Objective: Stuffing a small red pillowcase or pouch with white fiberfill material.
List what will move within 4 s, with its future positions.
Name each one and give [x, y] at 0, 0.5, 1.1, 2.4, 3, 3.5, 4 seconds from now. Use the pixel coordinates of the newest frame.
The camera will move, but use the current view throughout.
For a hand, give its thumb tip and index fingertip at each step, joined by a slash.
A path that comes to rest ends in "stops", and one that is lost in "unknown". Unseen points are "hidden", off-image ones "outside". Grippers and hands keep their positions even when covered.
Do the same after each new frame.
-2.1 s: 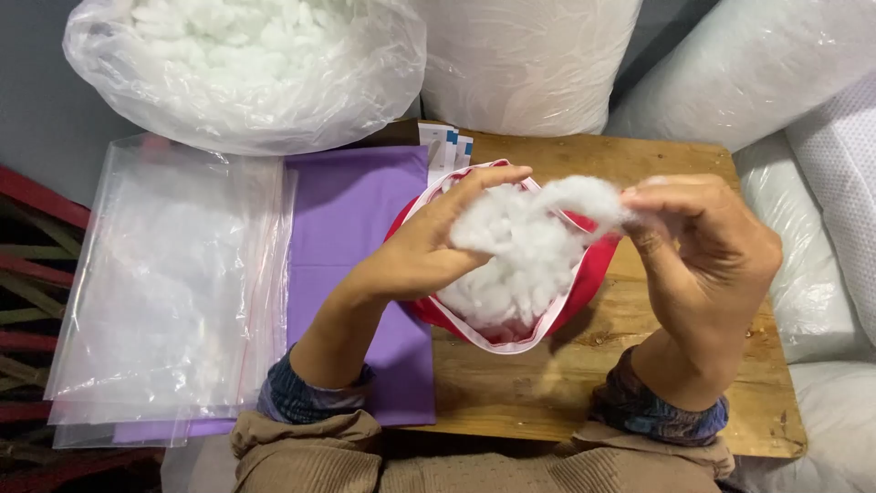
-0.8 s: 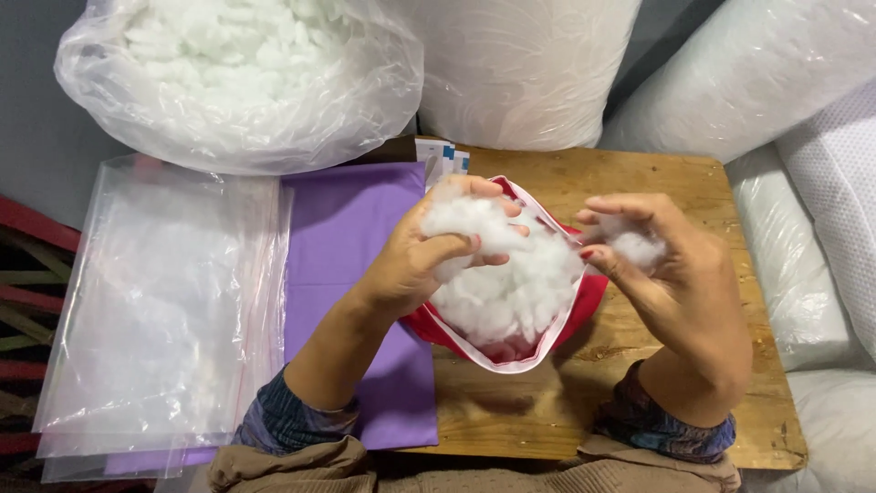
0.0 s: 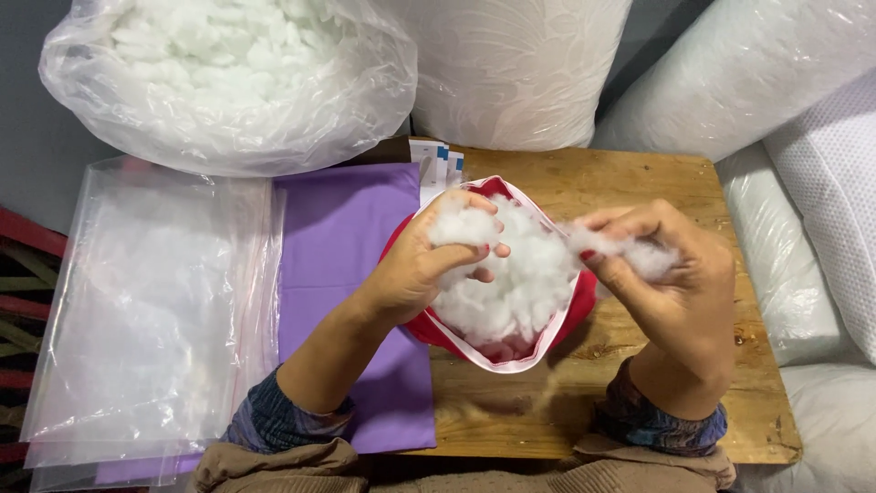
handful of white fiberfill: [468, 230] [487, 252] [498, 251] [504, 246] [470, 229] [495, 243] [515, 240]
left hand: [487, 252]/[489, 216] [499, 286]/[511, 230] [486, 273]/[502, 241] [491, 275]/[504, 199] [478, 250]/[488, 193] [491, 261]/[498, 216] [493, 254]/[493, 229]
right hand: [587, 249]/[604, 244] [534, 269]/[523, 260] [544, 266]/[541, 255] [530, 274]/[534, 235] [590, 251]/[598, 242] [523, 258]/[522, 240] [532, 273]/[537, 226]

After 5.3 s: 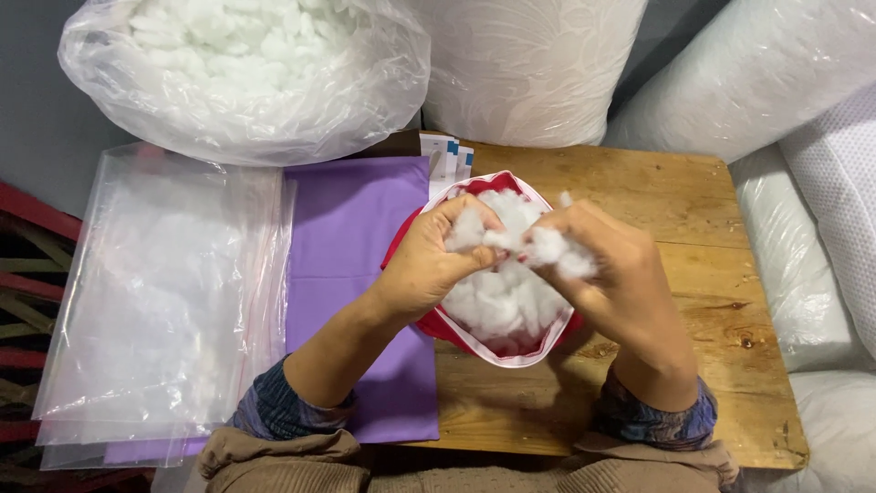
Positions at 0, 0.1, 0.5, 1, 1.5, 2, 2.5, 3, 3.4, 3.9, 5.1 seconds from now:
handful of white fiberfill: [527, 244] [591, 246] [529, 239] [562, 235] [590, 251] [530, 231] [566, 246] [526, 240] [611, 235] [544, 238] [652, 242]
left hand: [507, 257]/[495, 235] [497, 245]/[489, 227] [493, 240]/[490, 214] [497, 244]/[489, 216] [494, 237]/[489, 206] [504, 240]/[500, 214] [478, 250]/[504, 202] [489, 258]/[497, 197] [495, 247]/[495, 203] [497, 249]/[491, 209] [487, 238]/[481, 209]
right hand: [525, 260]/[530, 239] [562, 256]/[565, 241] [535, 272]/[527, 214] [549, 244]/[553, 225] [566, 244]/[580, 226] [534, 240]/[547, 233] [538, 263]/[544, 241] [523, 245]/[540, 235] [571, 245]/[595, 205] [531, 254]/[545, 245] [604, 245]/[633, 213]

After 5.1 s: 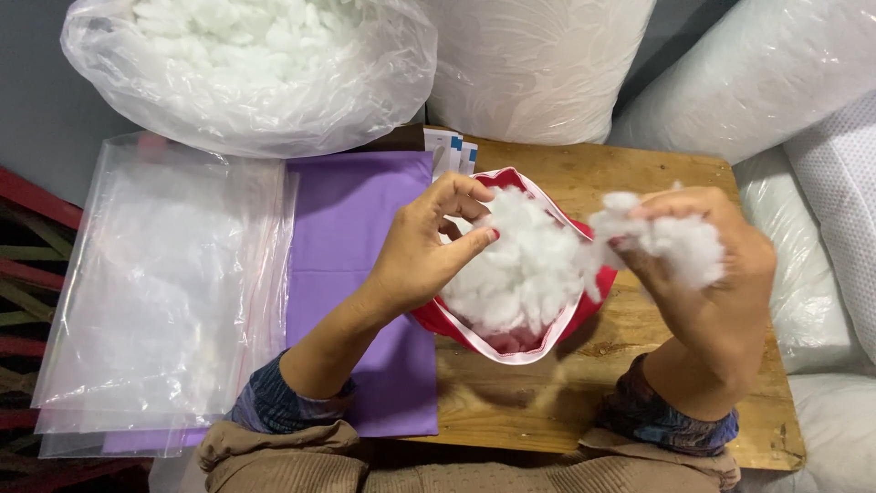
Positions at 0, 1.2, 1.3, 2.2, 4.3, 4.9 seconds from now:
handful of white fiberfill: [664, 240] [488, 237] [490, 235] [495, 220] hidden hidden
left hand: [495, 232]/[489, 204] [485, 293]/[477, 245] [485, 287]/[474, 241] [494, 239]/[491, 208] outside [277, 77]/[274, 47]
right hand: [615, 242]/[645, 210] [492, 286]/[497, 246] [498, 276]/[510, 236] [505, 233]/[508, 203] unknown

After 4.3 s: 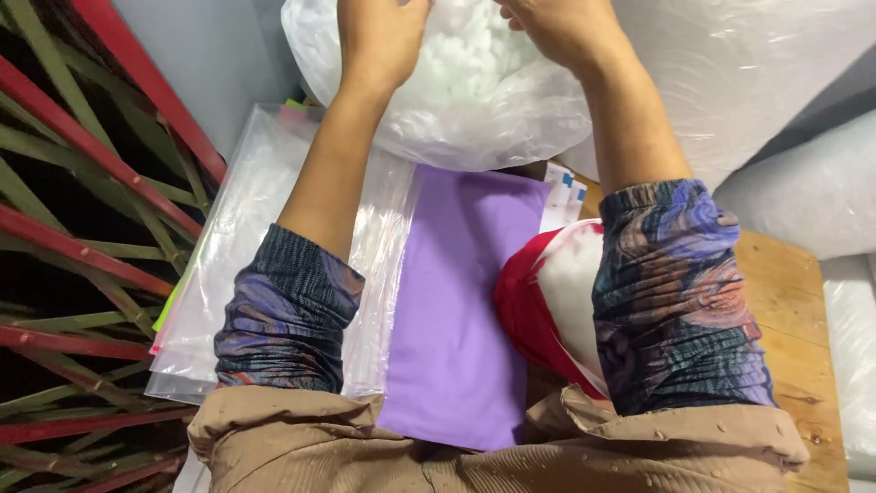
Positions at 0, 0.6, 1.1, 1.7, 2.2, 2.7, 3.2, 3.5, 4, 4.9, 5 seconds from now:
handful of white fiberfill: hidden [505, 28] [615, 25] [623, 134] [630, 229] [653, 259] [687, 285] [694, 298] [681, 294] [674, 280] [677, 277]
left hand: outside [444, 89]/[447, 61] [413, 31]/[410, 25] [597, 164]/[622, 156] [623, 234]/[623, 213] [664, 286]/[647, 254] [661, 288]/[631, 274] [643, 299]/[636, 288] [630, 298]/[627, 284] [700, 330]/[710, 284] [711, 326]/[708, 283]

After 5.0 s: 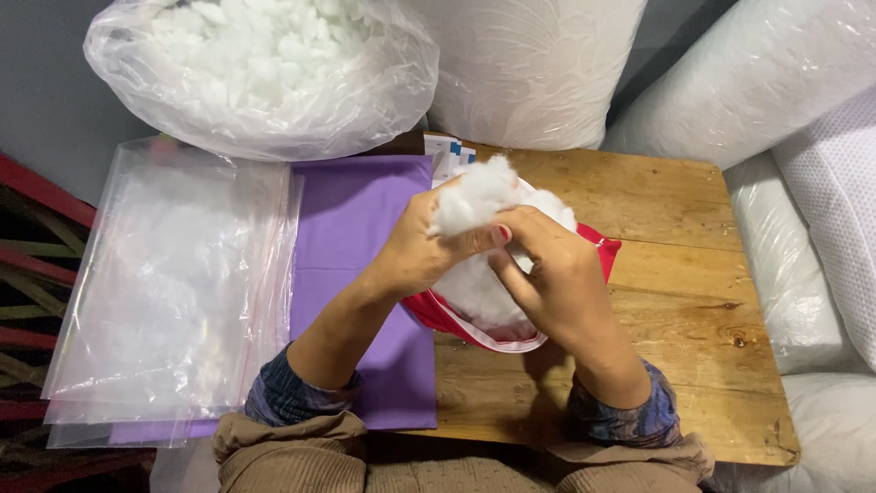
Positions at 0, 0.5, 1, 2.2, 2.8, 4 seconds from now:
handful of white fiberfill: [479, 201] [482, 222] [488, 223] [472, 238] [486, 234] [495, 264]
left hand: [512, 239]/[511, 200] [488, 241]/[491, 212] [466, 244]/[485, 205] [498, 266]/[506, 209] [479, 272]/[485, 148] [471, 292]/[506, 170]
right hand: [496, 239]/[491, 235] [512, 254]/[516, 223] [643, 229]/[660, 233] [490, 276]/[495, 236] [577, 261]/[588, 222] [547, 241]/[553, 231]

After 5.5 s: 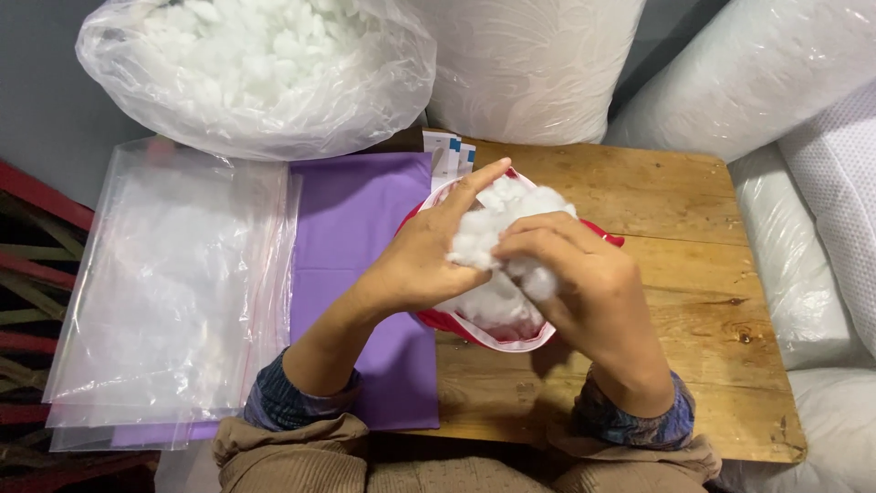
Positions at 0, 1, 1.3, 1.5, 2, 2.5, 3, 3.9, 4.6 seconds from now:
handful of white fiberfill: [495, 242] [496, 240] [489, 231] [501, 238] [494, 230] [482, 231] [480, 220] [453, 201] [456, 198]
left hand: [487, 269]/[505, 167] [472, 267]/[499, 163] [460, 262]/[486, 151] [464, 262]/[489, 153] [460, 262]/[486, 151] [483, 253]/[486, 149] [478, 251]/[479, 139] [458, 233]/[455, 123] [455, 212]/[448, 126]
right hand: [507, 270]/[500, 254] [504, 261]/[506, 249] [594, 241]/[616, 229] [514, 279]/[531, 226] [562, 268]/[569, 251] [489, 275]/[490, 227] [633, 232]/[652, 224] [617, 246]/[644, 228] [543, 260]/[546, 240]

